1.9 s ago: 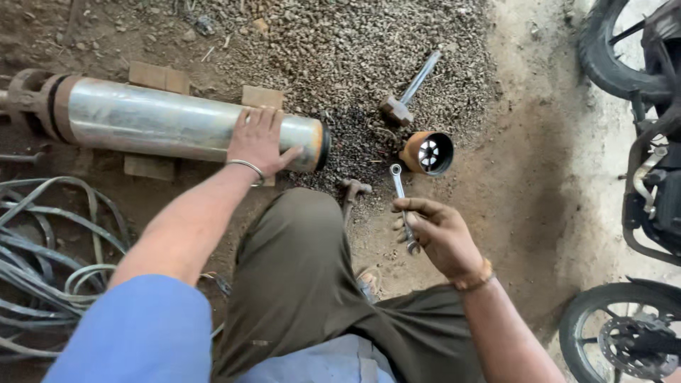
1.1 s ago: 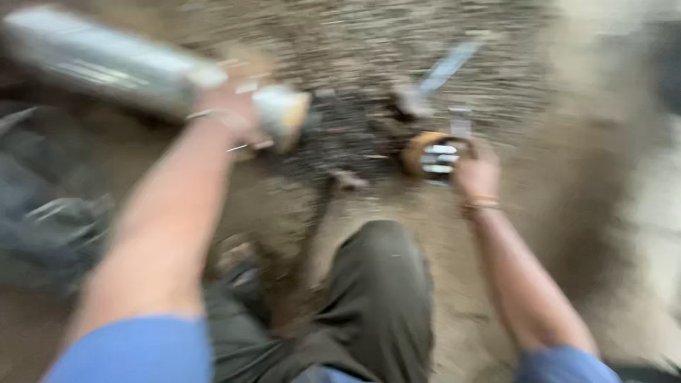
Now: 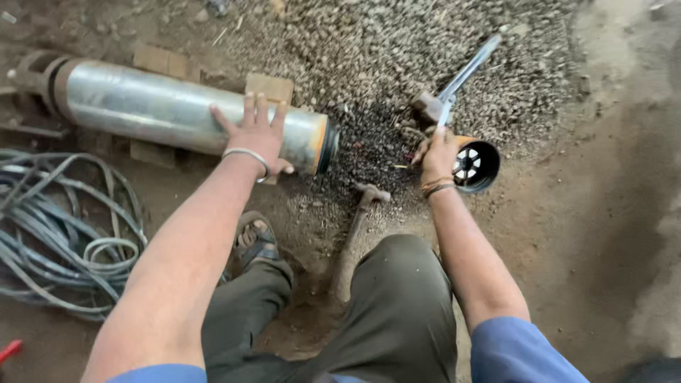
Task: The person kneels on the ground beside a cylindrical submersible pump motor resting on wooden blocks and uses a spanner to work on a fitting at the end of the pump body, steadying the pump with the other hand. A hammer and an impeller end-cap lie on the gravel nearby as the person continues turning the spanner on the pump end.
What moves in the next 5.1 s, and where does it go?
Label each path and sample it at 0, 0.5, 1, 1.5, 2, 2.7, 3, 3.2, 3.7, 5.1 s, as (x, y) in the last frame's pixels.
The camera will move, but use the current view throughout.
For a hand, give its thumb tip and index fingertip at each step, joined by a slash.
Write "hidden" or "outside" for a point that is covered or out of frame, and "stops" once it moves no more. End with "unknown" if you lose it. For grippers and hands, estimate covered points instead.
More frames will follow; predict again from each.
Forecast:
silver combination spanner: (441, 124) (444, 79) (460, 77) (501, 155) (369, 204) (341, 189) (337, 184) (338, 180) (337, 180) (344, 184)
left hand: (288, 171)/(282, 104) (290, 173)/(283, 105) (291, 174)/(284, 107) (293, 172)/(284, 108) (293, 178)/(283, 107) (296, 176)/(284, 109) (281, 151)/(262, 94) (121, 100)/(77, 95) (35, 105)/(75, 76) (305, 180)/(341, 133)
right hand: (435, 122)/(427, 128) (434, 83)/(448, 79) (440, 88)/(453, 89) (482, 151)/(492, 160) (371, 203)/(368, 205) (339, 192)/(339, 191) (335, 189)/(335, 184) (337, 188)/(338, 183) (335, 186)/(336, 194) (344, 190)/(346, 199)

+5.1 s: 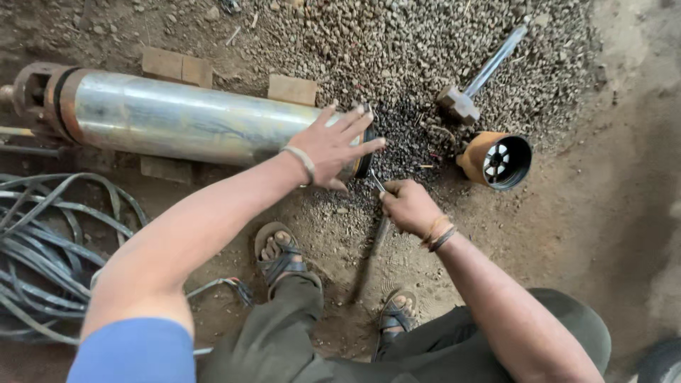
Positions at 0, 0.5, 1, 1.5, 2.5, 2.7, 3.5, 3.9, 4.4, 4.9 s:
silver combination spanner: (382, 190) (374, 191) (371, 190) (376, 208) (371, 193) (367, 195) (368, 192) (361, 182) (379, 180) (378, 184)
left hand: (341, 189)/(382, 135) (344, 189)/(386, 168) (345, 183)/(365, 172) (344, 185)/(365, 171) (346, 181)/(390, 141) (344, 186)/(388, 138) (344, 185)/(385, 136) (347, 185)/(384, 137) (383, 145)/(362, 121) (379, 146)/(361, 124)
right hand: (382, 197)/(383, 206) (373, 199)/(376, 206) (370, 199)/(370, 203) (383, 183)/(404, 153) (362, 209)/(363, 218) (362, 201)/(365, 207) (357, 194)/(358, 207) (354, 181)/(359, 178) (362, 187)/(369, 179) (378, 188)/(381, 197)

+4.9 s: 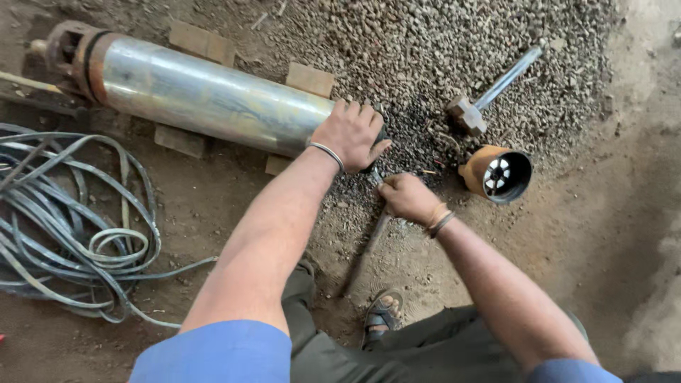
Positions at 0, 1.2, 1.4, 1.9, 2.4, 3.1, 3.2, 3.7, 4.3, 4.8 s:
silver combination spanner: (381, 183) (384, 185) (390, 186) (398, 191) (399, 189) (397, 194) (394, 193) (404, 180) (388, 196) (396, 195)
right hand: (380, 187)/(382, 196) (387, 184)/(381, 178) (388, 192)/(380, 186) (388, 188)/(394, 200) (383, 177)/(383, 186) (384, 184)/(386, 187) (385, 183)/(384, 189) (382, 177)/(379, 190) (371, 182)/(379, 179) (379, 183)/(375, 189)

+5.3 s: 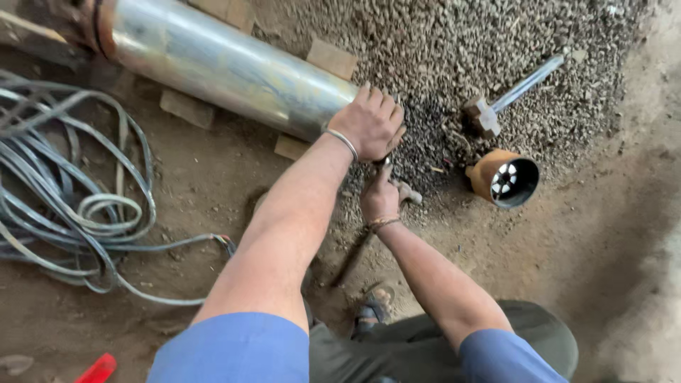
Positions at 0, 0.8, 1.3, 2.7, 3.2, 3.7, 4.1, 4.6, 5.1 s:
silver combination spanner: (383, 172) (417, 176) (380, 169) (398, 187) (423, 170) (384, 172) (390, 184) (404, 186) (405, 178)
right hand: (370, 177)/(384, 165) (397, 173)/(390, 181) (367, 171)/(380, 158) (389, 176)/(384, 185) (403, 163)/(401, 174) (375, 171)/(380, 168) (371, 172)/(381, 171) (389, 172)/(382, 180) (395, 169)/(391, 181)

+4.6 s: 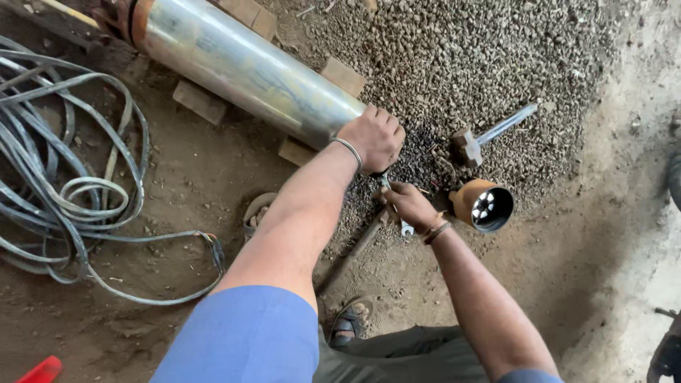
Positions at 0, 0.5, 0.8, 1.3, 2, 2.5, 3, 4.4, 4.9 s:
silver combination spanner: (395, 203) (396, 196) (377, 186) (389, 189) (394, 198) (392, 196) (403, 206) (379, 185) (375, 219)
right hand: (382, 188)/(375, 196) (388, 187)/(382, 197) (366, 188)/(371, 186) (379, 185)/(377, 190) (386, 193)/(383, 203) (383, 188)/(384, 191) (390, 192)/(385, 204) (365, 182)/(366, 183) (379, 196)/(378, 200)

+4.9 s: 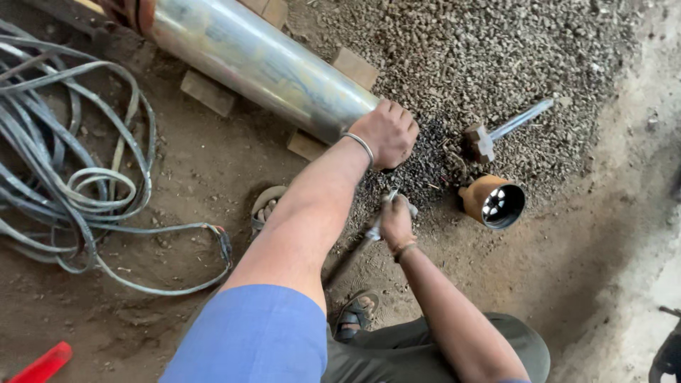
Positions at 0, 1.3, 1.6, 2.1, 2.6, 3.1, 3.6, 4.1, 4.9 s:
silver combination spanner: (383, 214) (390, 177) (413, 185) (405, 197) (389, 181) (386, 180) (411, 185) (415, 198) (389, 178)
right hand: (388, 191)/(386, 195) (374, 175)/(385, 169) (394, 182)/(390, 185) (396, 184)/(391, 190) (373, 188)/(382, 184) (374, 175)/(379, 174) (392, 186)/(395, 185) (403, 186)/(397, 188) (377, 170)/(382, 167)

